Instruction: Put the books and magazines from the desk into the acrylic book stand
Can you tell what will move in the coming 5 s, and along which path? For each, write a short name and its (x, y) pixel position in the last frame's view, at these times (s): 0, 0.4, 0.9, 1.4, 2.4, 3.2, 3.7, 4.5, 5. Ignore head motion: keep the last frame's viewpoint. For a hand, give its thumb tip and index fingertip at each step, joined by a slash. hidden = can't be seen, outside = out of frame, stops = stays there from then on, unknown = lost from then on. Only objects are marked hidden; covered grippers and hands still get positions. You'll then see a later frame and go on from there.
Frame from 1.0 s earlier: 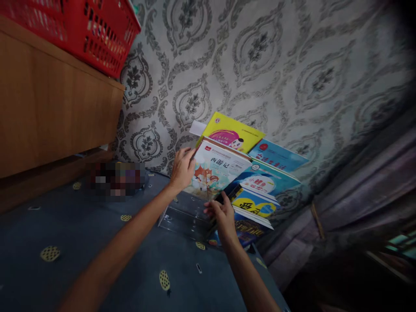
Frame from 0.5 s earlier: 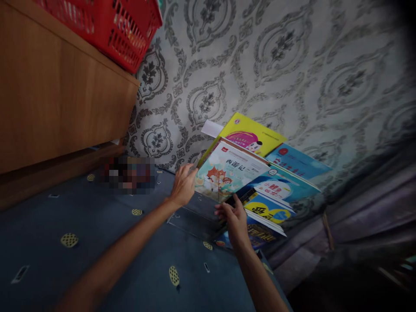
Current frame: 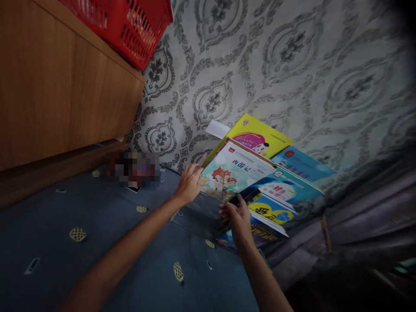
red and black folk culture magazine: (133, 169) (133, 169) (130, 171) (134, 174) (154, 263) outside outside outside outside
left hand: (198, 178)/(204, 170) (185, 172)/(188, 164) (140, 181)/(144, 176) (140, 183)/(142, 179) (160, 279)/(162, 260) outside (218, 288)/(219, 276) (218, 287)/(223, 276) (213, 282)/(216, 272)
right hand: (225, 200)/(236, 193) (215, 224)/(219, 208) (196, 273)/(185, 263) (197, 280)/(184, 270) (204, 277)/(194, 262) (260, 283)/(250, 270) (251, 304)/(239, 289) (234, 307)/(229, 276) (249, 297)/(239, 279)

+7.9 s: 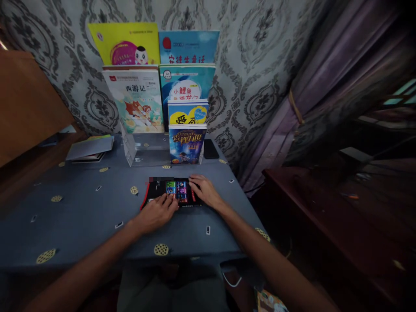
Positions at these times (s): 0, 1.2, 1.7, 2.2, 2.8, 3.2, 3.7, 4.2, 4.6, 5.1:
red and black folk culture magazine: (171, 192) (170, 197) (167, 198) (164, 191) (156, 200) (156, 202) (156, 201) (156, 201) (157, 200) (151, 199)
left hand: (175, 209)/(177, 201) (158, 200)/(161, 192) (192, 212)/(197, 195) (160, 197)/(167, 192) (145, 185)/(144, 177) (144, 185)/(146, 172) (144, 185)/(148, 176) (144, 185)/(148, 176) (144, 186)/(148, 177) (150, 181)/(153, 180)
right hand: (189, 182)/(186, 181) (189, 188)/(183, 184) (188, 189)/(184, 171) (188, 188)/(183, 174) (191, 180)/(184, 177) (149, 198)/(144, 185) (171, 195)/(169, 177) (138, 262)/(129, 237) (160, 263)/(146, 242) (147, 262)/(136, 248)

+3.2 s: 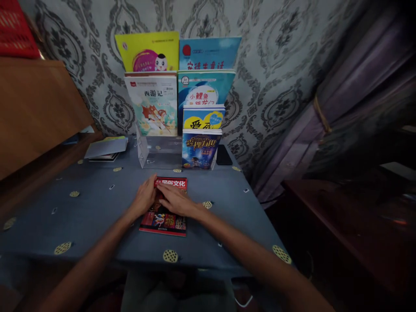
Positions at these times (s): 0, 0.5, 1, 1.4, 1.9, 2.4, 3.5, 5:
red and black folk culture magazine: (166, 205) (166, 205) (166, 205) (167, 204) (161, 202) (157, 202) (157, 202) (159, 195)
left hand: (155, 187)/(158, 175) (155, 188)/(159, 178) (155, 188)/(159, 178) (155, 189)/(159, 180) (161, 184)/(164, 183) (182, 192)/(178, 186) (183, 189)/(178, 188) (168, 222)/(174, 206)
right hand: (160, 201)/(155, 188) (181, 200)/(180, 181) (146, 267)/(138, 239) (169, 271)/(155, 246) (156, 268)/(146, 251) (194, 173)/(188, 171) (197, 173)/(190, 170) (180, 187)/(176, 179)

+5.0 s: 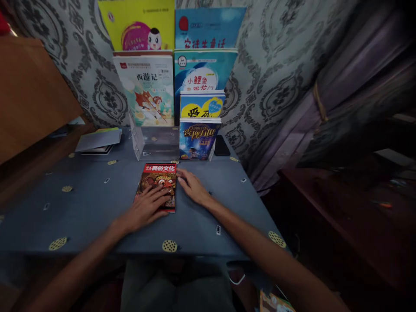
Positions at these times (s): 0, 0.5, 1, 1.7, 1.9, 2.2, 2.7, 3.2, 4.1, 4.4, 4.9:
red and black folk culture magazine: (156, 187) (157, 184) (157, 185) (157, 188) (157, 187) (156, 187) (155, 185) (156, 183) (166, 172) (166, 173) (164, 178)
left hand: (167, 214)/(172, 198) (167, 206)/(172, 198) (164, 202)/(170, 196) (149, 179)/(148, 171) (148, 179)/(148, 171) (148, 179)/(149, 171) (142, 173)/(143, 164) (144, 175)/(146, 170) (152, 158)/(161, 161) (160, 173)/(165, 164) (158, 176)/(164, 164)
right hand: (178, 178)/(174, 171) (176, 187)/(168, 185) (172, 199)/(168, 202) (162, 180)/(164, 168) (161, 181)/(166, 168) (159, 200)/(164, 178) (159, 206)/(165, 181) (162, 195)/(166, 173) (186, 158)/(181, 167) (183, 168)/(177, 168) (178, 175)/(180, 167)

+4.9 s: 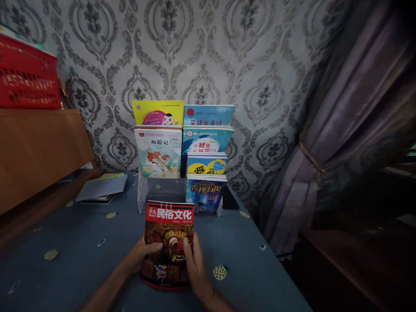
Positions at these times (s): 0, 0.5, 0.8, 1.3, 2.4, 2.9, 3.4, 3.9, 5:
red and black folk culture magazine: (168, 244) (164, 245) (161, 243) (164, 234) (163, 235) (162, 235) (164, 227) (164, 232) (153, 223)
left hand: (162, 245)/(169, 223) (156, 240)/(163, 221) (153, 233)/(159, 220) (146, 212)/(159, 217) (147, 211)/(158, 214) (146, 214)/(156, 218) (143, 218)/(153, 215) (141, 228)/(151, 224) (140, 221)/(145, 215)
right hand: (184, 242)/(185, 227) (180, 243)/(180, 227) (178, 239)/(170, 224) (178, 236)/(171, 225) (177, 237)/(173, 236) (176, 238)/(173, 236) (178, 236)/(174, 236) (180, 247)/(177, 251) (172, 226)/(166, 220)

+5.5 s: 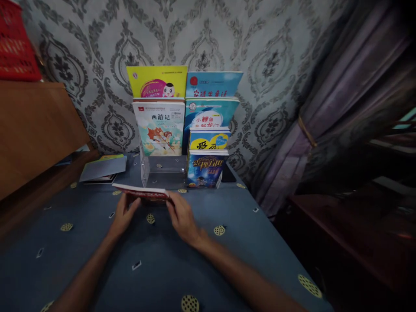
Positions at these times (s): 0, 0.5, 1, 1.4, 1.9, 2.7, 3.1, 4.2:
red and black folk culture magazine: (143, 193) (141, 201) (148, 205) (152, 202) (155, 202) (158, 190) (157, 162) (157, 152)
left hand: (141, 197)/(139, 192) (140, 201)/(138, 193) (143, 206)/(139, 191) (148, 207)/(141, 188) (149, 207)/(143, 187) (151, 195)/(146, 177) (145, 161)/(146, 156) (145, 148)/(144, 146)
right hand: (169, 203)/(161, 193) (170, 214)/(160, 204) (174, 212)/(166, 198) (172, 213)/(169, 195) (173, 213)/(169, 196) (174, 200)/(172, 183) (180, 167)/(173, 154) (171, 159)/(173, 146)

